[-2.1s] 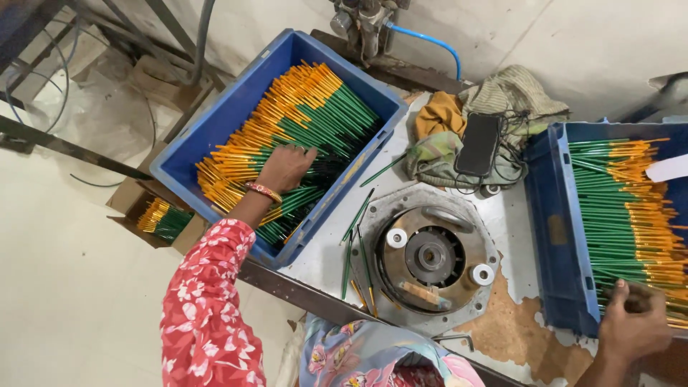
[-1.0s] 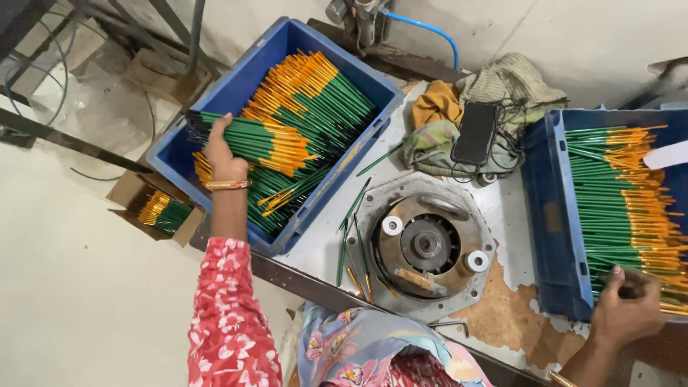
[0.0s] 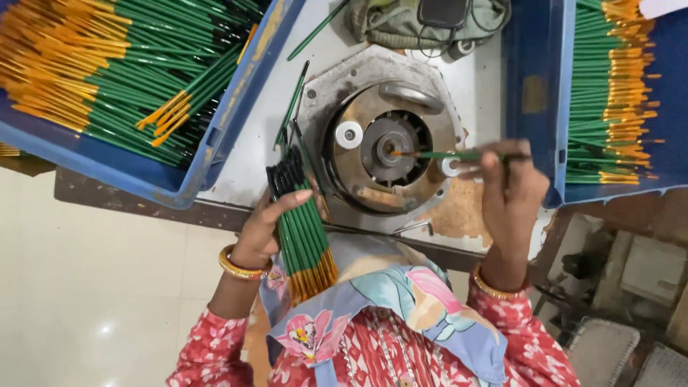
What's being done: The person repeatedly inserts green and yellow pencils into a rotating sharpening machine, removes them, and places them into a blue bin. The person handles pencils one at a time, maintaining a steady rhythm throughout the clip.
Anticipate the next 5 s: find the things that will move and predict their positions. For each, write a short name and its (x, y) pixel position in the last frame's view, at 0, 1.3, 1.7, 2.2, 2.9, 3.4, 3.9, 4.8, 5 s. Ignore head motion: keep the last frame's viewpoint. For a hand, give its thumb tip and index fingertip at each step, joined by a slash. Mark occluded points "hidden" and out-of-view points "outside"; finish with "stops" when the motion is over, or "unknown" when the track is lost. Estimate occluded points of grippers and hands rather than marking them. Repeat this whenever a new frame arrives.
bundle of green and yellow brushes: (302, 228) (326, 221) (307, 229) (303, 226) (307, 223) (308, 226) (350, 220) (311, 225) (319, 229)
green and yellow brush: (460, 156) (412, 198) (418, 160) (414, 158) (417, 163) (413, 166) (381, 225) (421, 163) (438, 193)
left hand: (308, 196)/(307, 179) (352, 217)/(344, 181) (316, 200)/(314, 187) (317, 208)/(311, 188) (319, 200)/(315, 188) (321, 210)/(316, 196) (362, 237)/(354, 196) (332, 212)/(323, 193) (344, 223)/(332, 194)
right hand: (490, 153)/(484, 154) (410, 196)/(406, 188) (417, 166)/(422, 158) (411, 162)/(414, 152) (436, 173)/(441, 161) (411, 170)/(414, 156) (388, 221)/(393, 197) (415, 167)/(417, 152) (418, 174)/(418, 167)

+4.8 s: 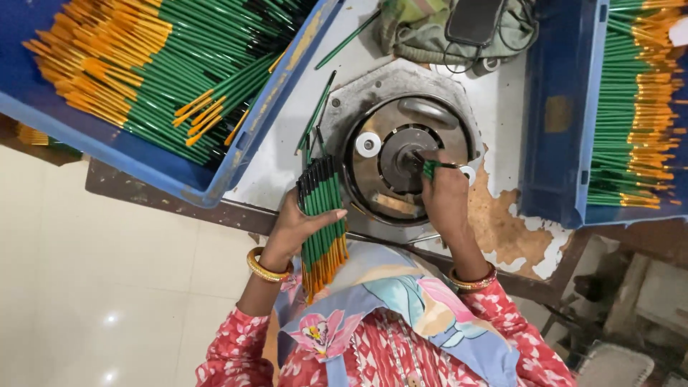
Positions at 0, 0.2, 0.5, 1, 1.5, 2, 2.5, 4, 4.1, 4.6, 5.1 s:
green and yellow brush: (431, 168) (448, 198) (498, 184) (433, 169) (464, 177) (429, 173) (421, 173) (437, 162) (442, 201) (423, 173) (419, 171)
left hand: (343, 213)/(334, 195) (355, 225)/(344, 196) (345, 203)/(333, 183) (325, 199)/(321, 183) (348, 205)/(339, 175) (336, 197)/(335, 189) (330, 203)/(327, 188) (346, 214)/(340, 198) (353, 220)/(345, 200) (329, 201)/(330, 192) (330, 211)/(327, 199)
right hand: (426, 172)/(428, 157) (429, 178)/(429, 172) (467, 181)/(473, 177) (426, 176)/(430, 158) (434, 170)/(436, 161) (440, 181)/(447, 161) (415, 179)/(423, 159) (424, 177)/(429, 158) (421, 187)/(428, 178) (432, 181)/(430, 157) (420, 179)/(420, 159)

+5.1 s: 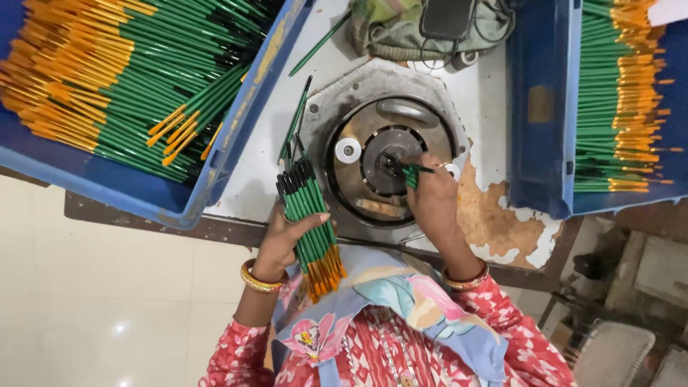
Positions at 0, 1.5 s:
green and yellow brush: (411, 174) (433, 169)
right hand: (412, 182)/(411, 162) (415, 187)/(426, 169)

